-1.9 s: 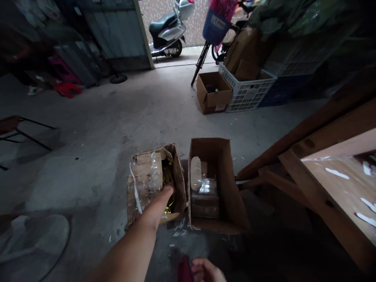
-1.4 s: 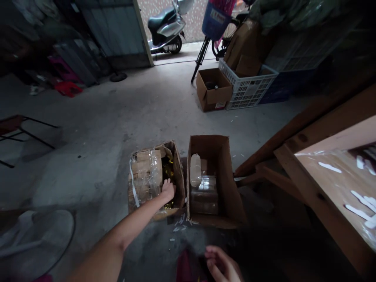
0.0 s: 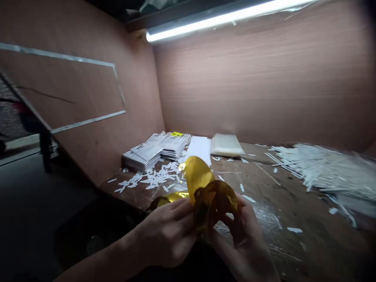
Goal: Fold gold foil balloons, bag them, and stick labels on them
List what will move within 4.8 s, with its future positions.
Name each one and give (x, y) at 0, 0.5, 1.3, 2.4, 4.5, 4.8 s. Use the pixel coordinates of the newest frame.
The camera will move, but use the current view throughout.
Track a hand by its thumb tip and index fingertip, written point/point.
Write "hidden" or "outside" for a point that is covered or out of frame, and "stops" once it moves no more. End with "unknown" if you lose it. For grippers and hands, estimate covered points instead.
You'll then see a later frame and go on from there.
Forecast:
gold foil balloon: (203, 196) (244, 215) (233, 200) (226, 187) hidden hidden
left hand: (203, 241)/(208, 235) (223, 152)/(223, 149) (253, 165)/(254, 152) (207, 188)/(208, 187) unknown

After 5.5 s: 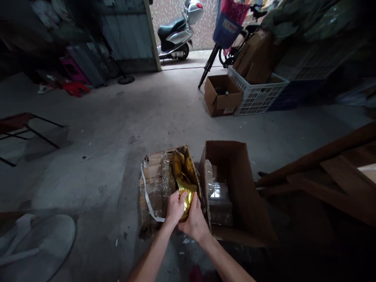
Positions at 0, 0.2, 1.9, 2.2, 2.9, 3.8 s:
gold foil balloon: (184, 186) (182, 187) (188, 194) (184, 199) (163, 180) hidden
left hand: (186, 192)/(187, 196) (185, 197)/(187, 198) (178, 197)/(178, 197) (168, 184)/(170, 186) (148, 175)/(152, 179) outside
right hand: (181, 222)/(195, 192) (187, 223)/(189, 199) (202, 196)/(197, 196) (198, 203)/(192, 205) (186, 210)/(195, 185) unknown

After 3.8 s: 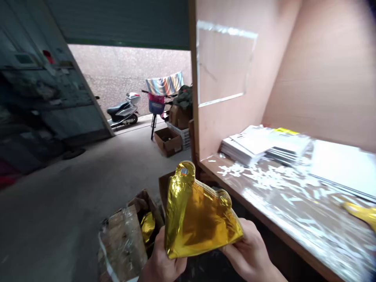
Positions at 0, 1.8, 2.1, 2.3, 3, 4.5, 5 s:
gold foil balloon: (197, 219) hidden hidden hidden outside outside outside

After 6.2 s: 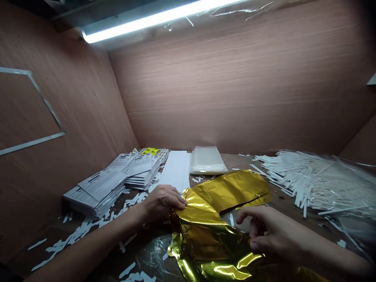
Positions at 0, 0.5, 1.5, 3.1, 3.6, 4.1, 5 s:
gold foil balloon: (211, 223) (219, 224) (229, 229) (287, 191) (279, 172) (271, 154) (238, 246)
left hand: (181, 207)/(186, 211) (178, 204)/(187, 198) (202, 248)/(204, 228) (201, 232)/(208, 232) (199, 234)/(205, 234) (197, 263)/(206, 240) (214, 213)/(208, 185)
right hand: (256, 248)/(238, 229) (253, 225)/(240, 216) (253, 223)/(252, 224) (305, 148)/(312, 146) unknown

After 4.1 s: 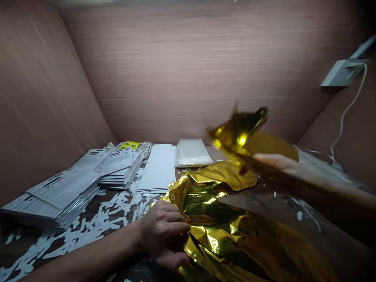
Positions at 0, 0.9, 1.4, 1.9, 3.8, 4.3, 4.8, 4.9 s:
gold foil balloon: (253, 145) (233, 234) (232, 225) (210, 207) (214, 205) stops
left hand: (187, 260)/(195, 234) (203, 207)/(195, 178) (200, 198)/(195, 198) (194, 211)/(188, 184) (136, 161)/(134, 147) (144, 149)/(141, 146) (142, 152)/(139, 149) (142, 151)/(139, 148)
right hand: (256, 157)/(250, 160) (250, 236)/(236, 239) (243, 194)/(233, 172) (216, 163)/(209, 157) unknown

